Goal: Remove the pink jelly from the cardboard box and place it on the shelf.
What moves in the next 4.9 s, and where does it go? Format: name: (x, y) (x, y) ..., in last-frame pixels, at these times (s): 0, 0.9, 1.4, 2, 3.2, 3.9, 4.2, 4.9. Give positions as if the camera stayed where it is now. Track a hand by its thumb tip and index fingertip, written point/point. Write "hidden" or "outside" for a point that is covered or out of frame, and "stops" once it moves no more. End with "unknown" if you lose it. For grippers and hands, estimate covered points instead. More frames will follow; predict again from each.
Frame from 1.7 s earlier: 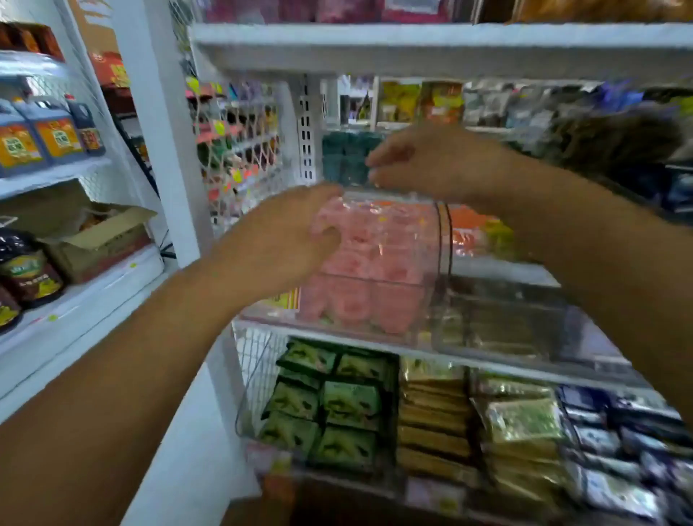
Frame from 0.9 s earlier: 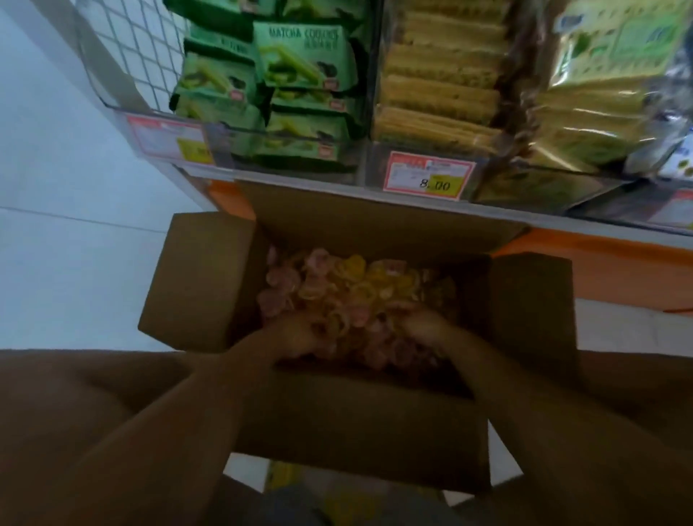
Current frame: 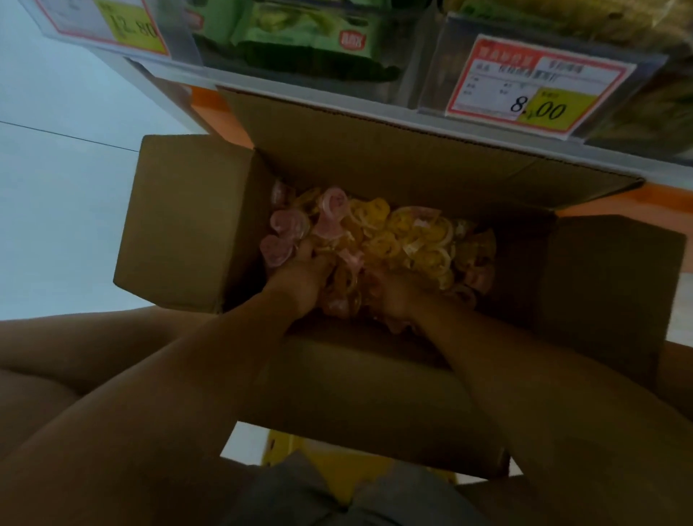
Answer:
pink jelly cups: hidden (403, 303) (411, 312) (419, 318) (417, 310) (408, 314) (446, 285) hidden
pink jelly cups: hidden hidden hidden hidden (397, 243) (381, 234) (374, 256) (346, 74)
left hand: (329, 281)/(335, 260) (354, 306)/(358, 294) (343, 314)/(341, 308) (346, 312)/(344, 309) (396, 252)/(400, 226) (372, 238)/(381, 213) (371, 227)/(377, 201) outside
right hand: (362, 296)/(361, 267) (412, 326)/(386, 300) (399, 325)/(395, 291) (405, 332)/(404, 292) (383, 336)/(409, 261) (380, 330)/(387, 257) (412, 289)/(452, 236) unknown

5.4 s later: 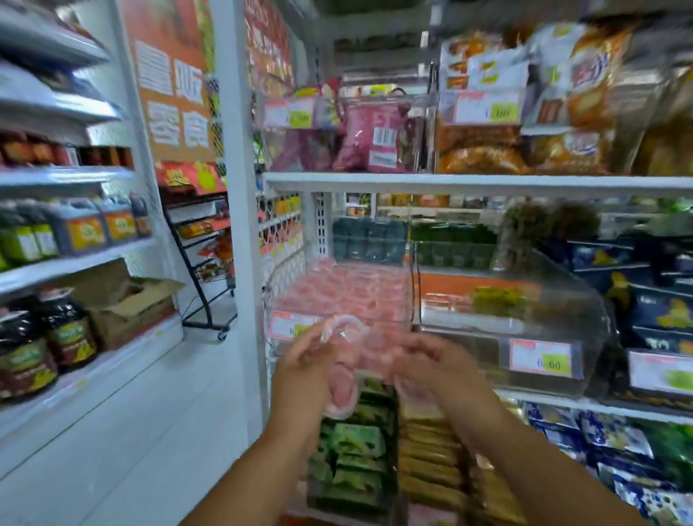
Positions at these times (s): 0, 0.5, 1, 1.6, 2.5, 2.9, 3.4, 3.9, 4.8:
pink jelly cups: (409, 382) hidden hidden (375, 259) (368, 270) (365, 266) hidden hidden hidden
pink jelly cups: (342, 360) (313, 249) (316, 253) (315, 259) (317, 260) (315, 260) (307, 274) stops
left hand: (337, 342)/(336, 321) (307, 238)/(305, 225) (313, 248)/(313, 238) (310, 249)/(309, 235) (313, 254)/(317, 241) (312, 253)/(315, 240) (314, 254)/(308, 241) (314, 255)/(311, 244) (310, 248)/(312, 240)
right hand: (381, 363)/(380, 344) (349, 251)/(356, 252) (355, 262)/(355, 261) (368, 255)/(378, 252) (358, 265)/(372, 260) (360, 250)/(372, 252) (365, 238)/(361, 238) (395, 249)/(396, 251) (356, 254)/(356, 257)

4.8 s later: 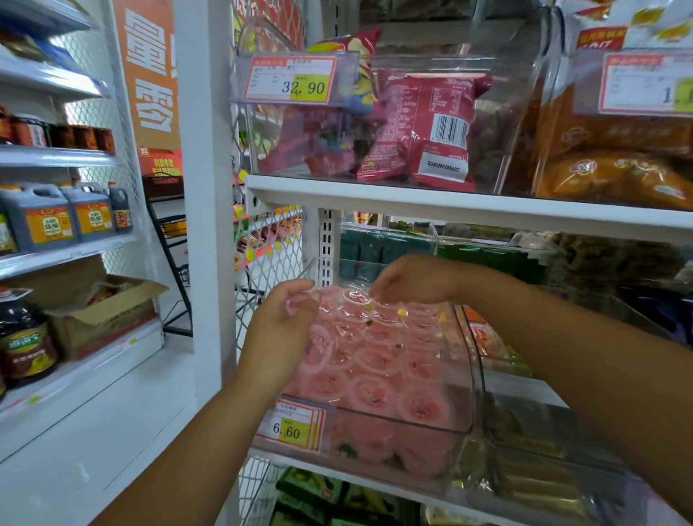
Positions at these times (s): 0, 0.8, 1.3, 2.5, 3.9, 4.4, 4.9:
pink jelly cups: (311, 331) (296, 345) (283, 340) (324, 366) hidden hidden hidden
left hand: (313, 291)/(316, 279) (313, 334)/(326, 313) (275, 317)/(285, 309) (251, 396)/(286, 365) outside outside outside
right hand: (376, 298)/(374, 299) (356, 351)/(367, 356) (280, 326)/(298, 344) (322, 364)/(332, 357) outside outside outside

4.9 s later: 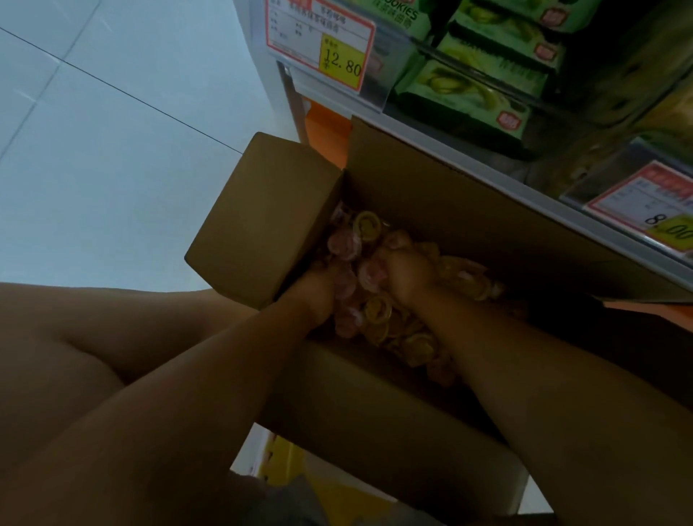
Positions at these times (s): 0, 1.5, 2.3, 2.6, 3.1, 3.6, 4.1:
pink jelly cups: (374, 273) (448, 305) hidden hidden hidden hidden hidden
pink jelly cups: (342, 284) (394, 280) hidden hidden hidden hidden hidden
left hand: (344, 290)/(347, 259) (401, 305)/(416, 269) unknown
right hand: (379, 267)/(373, 249) (450, 289)/(436, 266) unknown

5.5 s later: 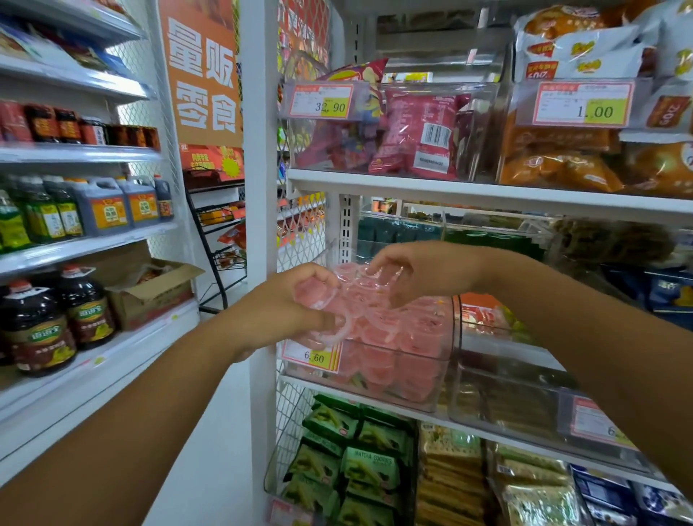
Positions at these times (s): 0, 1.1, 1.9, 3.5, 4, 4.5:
pink jelly cups: (321, 304) (268, 278) (355, 262) hidden hidden hidden
left hand: (347, 322)/(345, 290) (288, 293)/(282, 269) (363, 276)/(345, 239) outside outside outside
right hand: (382, 304)/(364, 274) (318, 284)/(334, 295) (362, 261)/(354, 258) outside outside outside

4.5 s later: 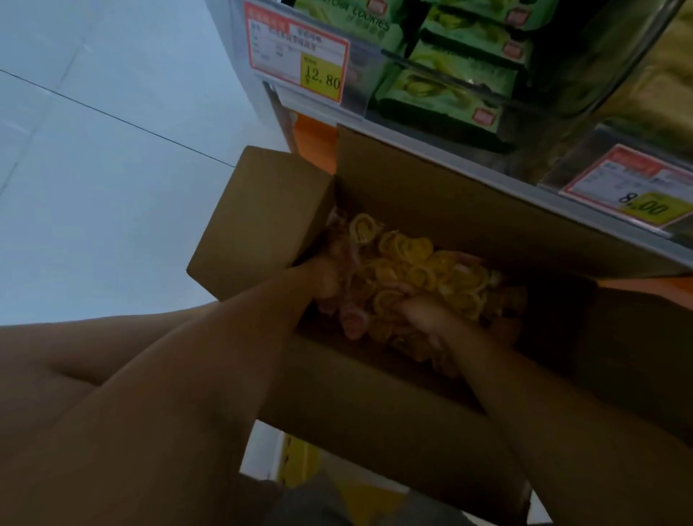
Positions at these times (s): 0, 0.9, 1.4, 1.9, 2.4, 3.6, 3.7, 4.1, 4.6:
pink jelly cups: hidden (361, 276) (363, 267) (365, 282) (384, 314) hidden hidden hidden hidden
left hand: (344, 258)/(347, 275) (352, 302)/(352, 263) (357, 307)/(358, 288) (340, 301)/(343, 284) (349, 295)/(351, 280) unknown
right hand: (390, 305)/(381, 289) (366, 313)/(362, 286) (367, 254)/(350, 287) (359, 275)/(350, 286) (380, 294)/(368, 300) unknown

